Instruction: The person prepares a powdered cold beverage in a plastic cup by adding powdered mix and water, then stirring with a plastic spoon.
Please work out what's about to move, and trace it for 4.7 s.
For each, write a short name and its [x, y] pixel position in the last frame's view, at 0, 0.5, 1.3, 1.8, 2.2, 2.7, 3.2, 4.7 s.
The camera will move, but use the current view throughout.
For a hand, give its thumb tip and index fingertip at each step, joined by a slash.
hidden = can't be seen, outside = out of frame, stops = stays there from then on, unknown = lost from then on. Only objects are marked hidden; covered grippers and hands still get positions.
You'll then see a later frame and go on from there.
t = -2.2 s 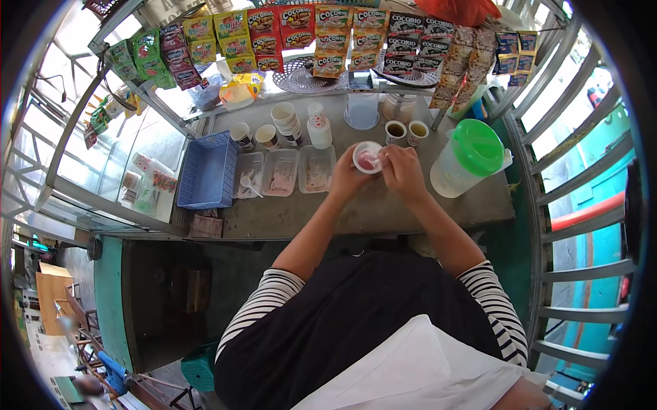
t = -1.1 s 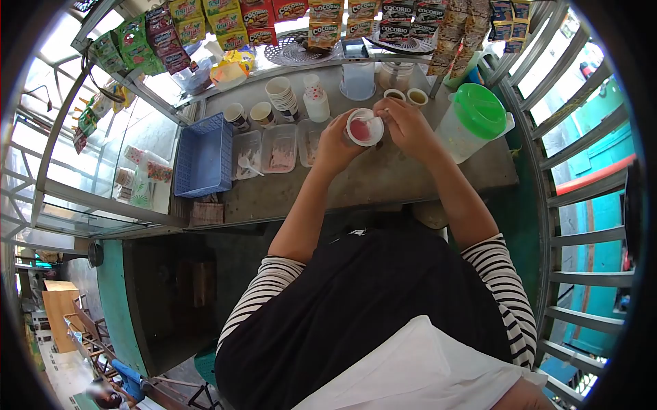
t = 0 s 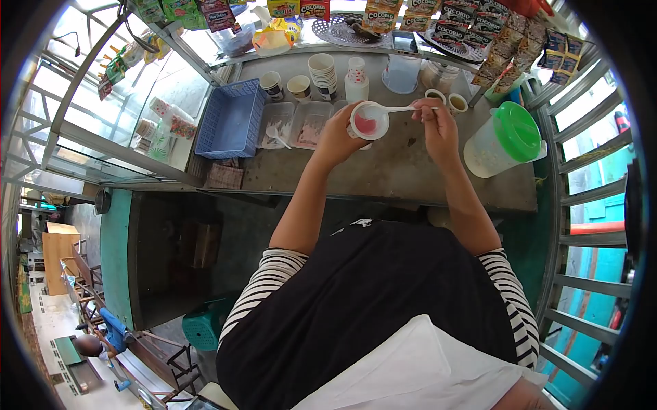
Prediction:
white cup with pink drink mix: [369, 121] [402, 116] [435, 120] [449, 111] [455, 112] [435, 118] [342, 130] [229, 138]
white plastic spoon: [394, 110] [421, 115] [454, 113] [465, 105] [472, 108] [450, 109] [354, 119] [237, 126]
white plastic spoon: [277, 137] [277, 137] [277, 137] [277, 137] [277, 137] [277, 137] [277, 137] [282, 120]
left hand: [375, 137]/[365, 103] [408, 132]/[399, 100] [448, 139]/[431, 110] [460, 129]/[443, 101] [467, 131]/[450, 100] [448, 136]/[427, 106] [363, 143]/[333, 117] [239, 146]/[226, 130]
right hand: [421, 106]/[415, 104] [429, 117]/[424, 112] [458, 105]/[456, 103] [472, 93]/[467, 97] [481, 97]/[475, 99] [455, 101]/[451, 101] [357, 107]/[354, 109] [288, 117]/[292, 116]

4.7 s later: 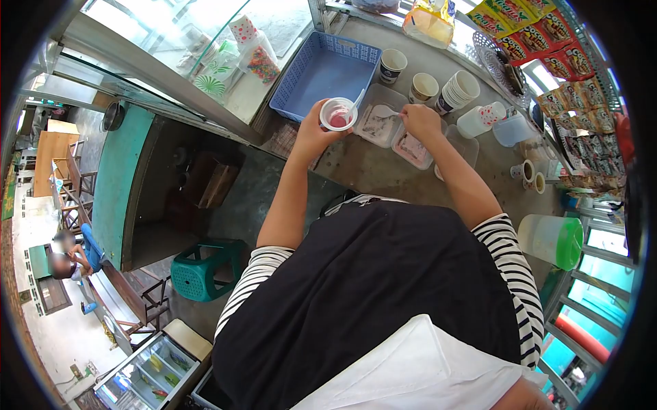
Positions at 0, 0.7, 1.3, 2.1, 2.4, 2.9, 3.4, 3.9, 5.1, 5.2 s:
white cup with pink drink mix: [338, 115] [338, 111] [353, 113] [360, 112] [360, 111] [359, 114] [407, 132] [493, 170] [522, 187] [522, 189]
white plastic spoon: [354, 105] [354, 100] [374, 108] [381, 109] [380, 108] [380, 108] [422, 132] [511, 174] [533, 186] [537, 192]
white plastic spoon: [391, 113] [380, 125] [410, 101] [389, 92] [396, 88] [390, 128] [386, 127] stops
left hand: [351, 133]/[333, 101] [353, 127]/[334, 98] [363, 130]/[351, 99] [369, 131]/[358, 97] [370, 131]/[359, 96] [371, 133]/[355, 99] [413, 153]/[404, 115] [493, 190]/[495, 154] [525, 204]/[522, 168] [524, 207]/[522, 170]
right hand: [402, 115]/[405, 115] [393, 129]/[395, 128] [426, 108]/[425, 105] [410, 98]/[411, 96] [415, 97]/[415, 94] [406, 135]/[400, 121] [431, 128]/[426, 118] [520, 176]/[516, 170] [542, 188]/[536, 182] [547, 193]/[541, 186]

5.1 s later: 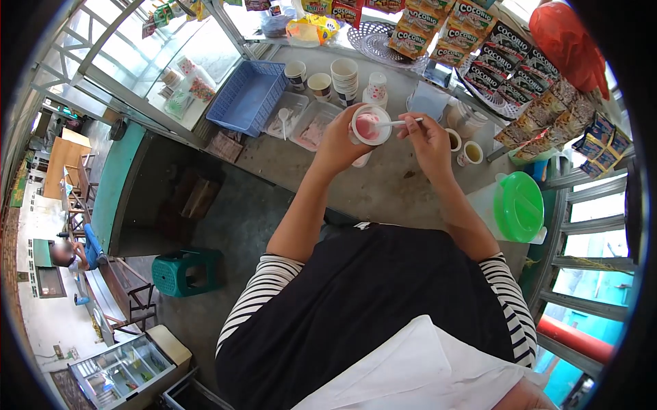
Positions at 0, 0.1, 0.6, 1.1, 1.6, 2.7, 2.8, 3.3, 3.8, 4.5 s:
white cup with pink drink mix: [371, 125] [370, 127] [382, 138] [413, 147] [405, 146] [355, 150] [357, 158] [363, 177] [345, 163] [316, 140]
white plastic spoon: [392, 123] [395, 125] [400, 149] [430, 156] [430, 152] [370, 161] [360, 162] [357, 168] [344, 156] [335, 145]
left hand: [381, 143]/[367, 107] [380, 145]/[366, 109] [389, 153]/[380, 118] [414, 163]/[414, 126] [407, 165]/[408, 126] [354, 171]/[362, 130] [355, 177]/[365, 139] [355, 194]/[376, 160] [336, 185]/[355, 144] [315, 162]/[320, 122]
right hand: [405, 121]/[399, 119] [409, 121]/[402, 119] [412, 149]/[407, 146] [442, 164]/[437, 159] [454, 161]/[449, 153] [389, 174]/[388, 163] [379, 179]/[374, 166] [367, 172]/[359, 161] [359, 147]/[357, 127] [346, 144]/[349, 140]

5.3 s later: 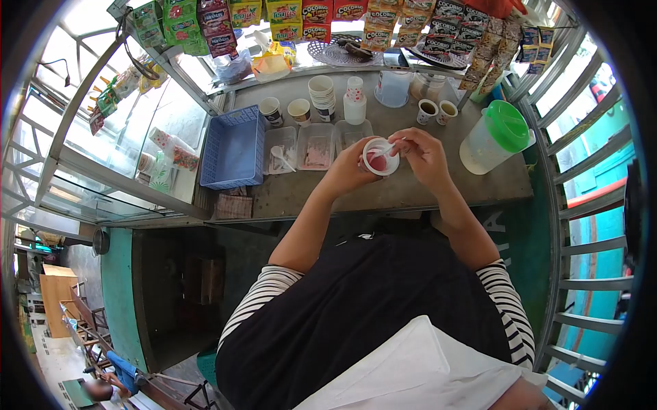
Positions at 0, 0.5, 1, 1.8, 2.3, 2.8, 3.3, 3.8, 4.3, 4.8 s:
white cup with pink drink mix: [380, 157] [375, 159] [366, 143] [363, 146] [357, 150] [337, 153] [357, 157] [419, 138] [448, 134] [453, 142]
white plastic spoon: [387, 150] [381, 151] [388, 141] [377, 145] [377, 152] [365, 146] [362, 152] [435, 137] [474, 132] [474, 145]
left hand: [383, 177]/[380, 140] [382, 179]/[377, 141] [377, 160]/[363, 126] [372, 161]/[359, 126] [365, 165]/[353, 130] [350, 167]/[330, 134] [365, 172]/[353, 135] [425, 152]/[415, 120] [457, 146]/[441, 118] [460, 154]/[445, 125]
right hand: [398, 142]/[393, 136] [388, 140]/[383, 135] [399, 134]/[397, 135] [387, 156]/[386, 148] [389, 150]/[385, 151] [394, 138]/[387, 136] [376, 160]/[370, 155] [449, 130]/[442, 133] [494, 130]/[485, 129] [484, 155]/[487, 152]

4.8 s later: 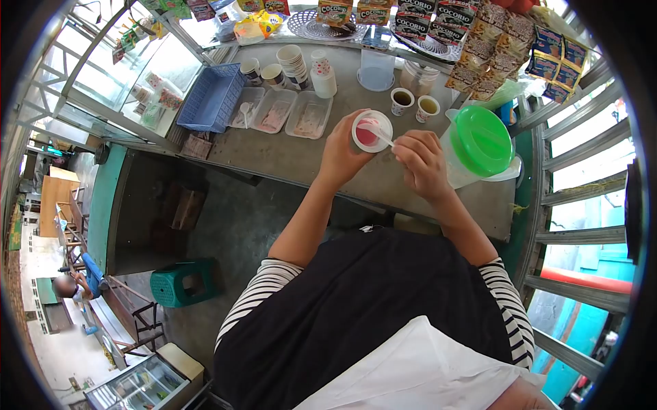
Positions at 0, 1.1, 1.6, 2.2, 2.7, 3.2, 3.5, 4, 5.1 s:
white cup with pink drink mix: [372, 131] [372, 137] [361, 137] [394, 147] [402, 153] [397, 154] [396, 152] [394, 153] hidden
white plastic spoon: [383, 137] [384, 138] [389, 134] [400, 144] [415, 148] [412, 148] [417, 147] [411, 154] [397, 143]
left hand: [379, 147]/[365, 110] [376, 152]/[368, 115] [367, 154]/[358, 117] [397, 163]/[395, 125] [402, 171]/[404, 132] [399, 171]/[399, 134] stops
right hand: [400, 155]/[399, 151] [400, 150]/[396, 145] [414, 130]/[406, 131] [412, 154]/[409, 147] [428, 148]/[426, 146] [423, 146]/[420, 142] [431, 147]/[430, 144] [421, 154]/[420, 150] [411, 144]/[410, 141]

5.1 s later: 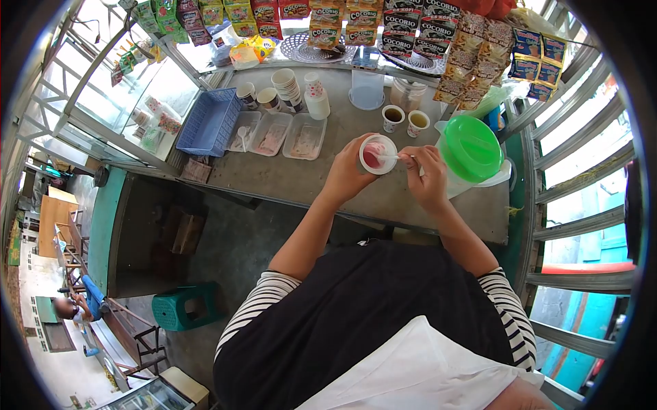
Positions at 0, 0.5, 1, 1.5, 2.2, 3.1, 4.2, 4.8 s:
white cup with pink drink mix: hidden [362, 150] [335, 146] [333, 167] [332, 172] stops
white plastic spoon: [390, 157] [378, 150] [349, 144] [349, 167] [346, 171] [348, 172] [337, 185] [342, 182]
clear pitcher with green lid: [466, 155] [466, 155] [466, 155] [466, 155] [459, 159] [385, 152] [366, 158] [375, 155]
right hand: [403, 157]/[402, 155] [390, 152]/[388, 151] [366, 147]/[366, 145] [433, 157]/[449, 151] [501, 152]/[489, 144] [412, 127]/[405, 120] [360, 137]/[362, 128] [396, 132]/[394, 123]

